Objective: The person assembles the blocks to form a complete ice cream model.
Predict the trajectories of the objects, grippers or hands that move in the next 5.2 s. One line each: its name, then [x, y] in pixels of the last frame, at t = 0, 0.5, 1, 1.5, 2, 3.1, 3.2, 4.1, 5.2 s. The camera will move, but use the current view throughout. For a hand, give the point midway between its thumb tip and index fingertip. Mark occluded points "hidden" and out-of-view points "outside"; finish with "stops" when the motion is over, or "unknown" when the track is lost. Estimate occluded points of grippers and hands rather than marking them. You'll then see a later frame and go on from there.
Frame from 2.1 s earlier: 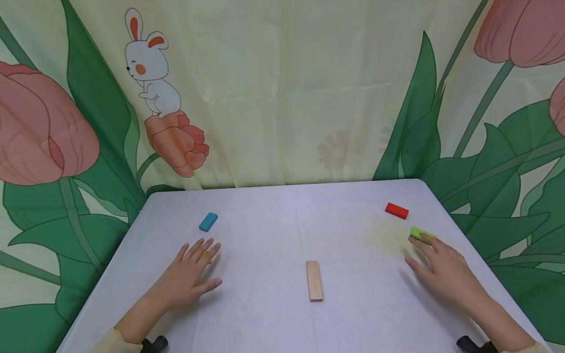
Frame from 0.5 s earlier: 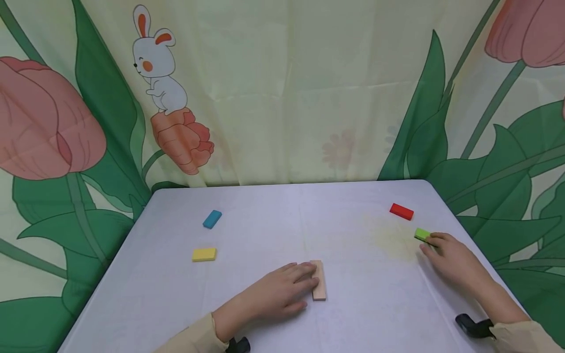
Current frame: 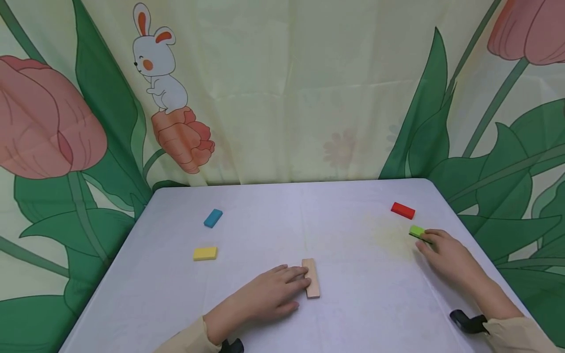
green block: [420, 233] [407, 232] [392, 231] [376, 229] [362, 228] [332, 230] [331, 230] [314, 238] [308, 241]
left hand: [309, 296] [305, 295] [306, 295] [307, 295] [306, 295] [308, 303] [308, 303] [309, 304] [300, 242]
right hand: [423, 242] [410, 242] [394, 241] [378, 238] [364, 237] [334, 239] [332, 240] [317, 248] [324, 238]

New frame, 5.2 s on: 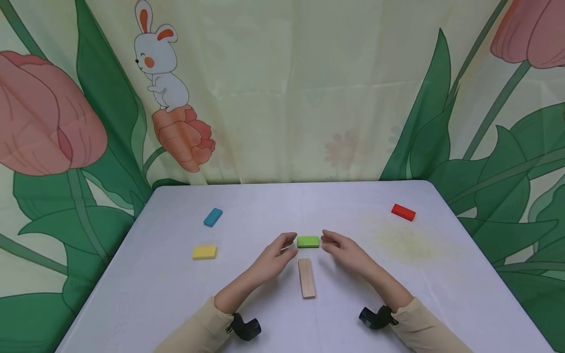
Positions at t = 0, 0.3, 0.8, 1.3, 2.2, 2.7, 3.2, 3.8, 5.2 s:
green block: [308, 241] [306, 242] [304, 246] [303, 251] stops
left hand: [300, 242] [298, 237] [298, 245] [300, 252] [300, 256] [281, 259] [245, 249] [217, 247] [210, 252]
right hand: [325, 239] [324, 239] [321, 243] [321, 247] [320, 249] [307, 270] [305, 276] stops

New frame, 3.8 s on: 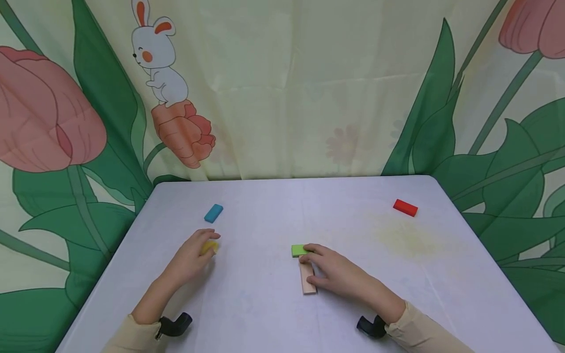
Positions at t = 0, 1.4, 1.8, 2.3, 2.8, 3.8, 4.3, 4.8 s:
yellow block: [207, 248] [211, 246] [225, 244] [242, 241] [264, 236] [290, 235] [298, 235] [299, 236]
left hand: [218, 244] [211, 248] [224, 248] [241, 245] [265, 239] [290, 238] [298, 238] [289, 229]
right hand: [306, 273] [306, 273] [307, 273] [306, 272] [307, 273] [306, 273] [306, 273] [308, 259]

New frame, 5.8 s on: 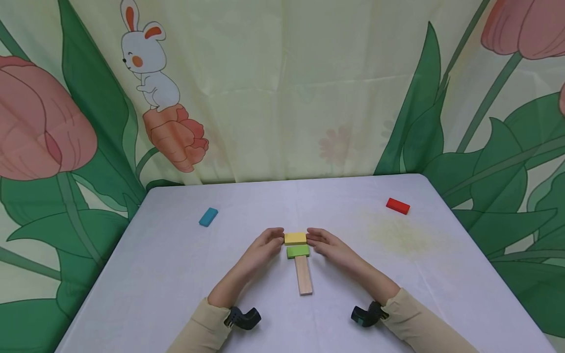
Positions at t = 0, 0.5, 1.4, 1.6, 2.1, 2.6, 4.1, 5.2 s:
blue block: [208, 217] [208, 217] [208, 217] [208, 217] [208, 217] [208, 217] [214, 216] [248, 216]
left hand: [287, 235] [289, 239] [275, 241] [270, 242] [246, 237] [225, 225] [217, 225] [250, 225]
right hand: [312, 237] [313, 240] [302, 265] stops

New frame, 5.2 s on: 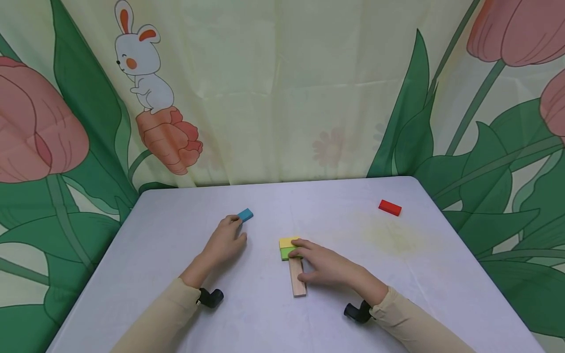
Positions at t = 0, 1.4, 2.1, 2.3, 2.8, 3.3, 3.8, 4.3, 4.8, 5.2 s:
blue block: [242, 218] [280, 226] [288, 231] stops
left hand: [245, 227] [282, 237] [288, 241] [286, 237] [280, 230] [284, 233] [289, 239] [300, 265] stops
right hand: [297, 269] [297, 268] [297, 268] [296, 257] [306, 232] [306, 237] [309, 239] [323, 238] [358, 227] [387, 219]

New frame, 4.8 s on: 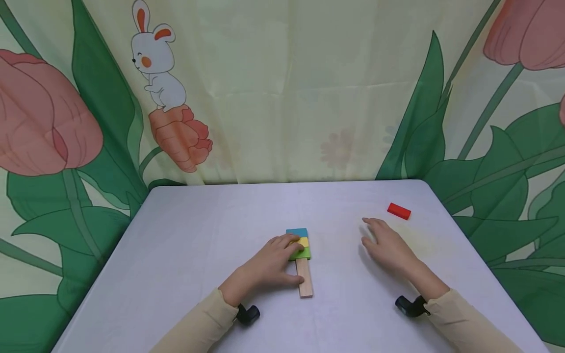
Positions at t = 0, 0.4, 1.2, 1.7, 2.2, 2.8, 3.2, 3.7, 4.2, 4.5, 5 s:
red block: [399, 211] [399, 211] [398, 211] [392, 211] [384, 210] [369, 211] [359, 211] [343, 212] [326, 213] [323, 213] [310, 215]
right hand: [367, 229] [397, 222] [403, 222] [397, 222] [390, 221] [375, 220] [365, 220] [349, 221] [333, 222] [329, 223] [318, 224]

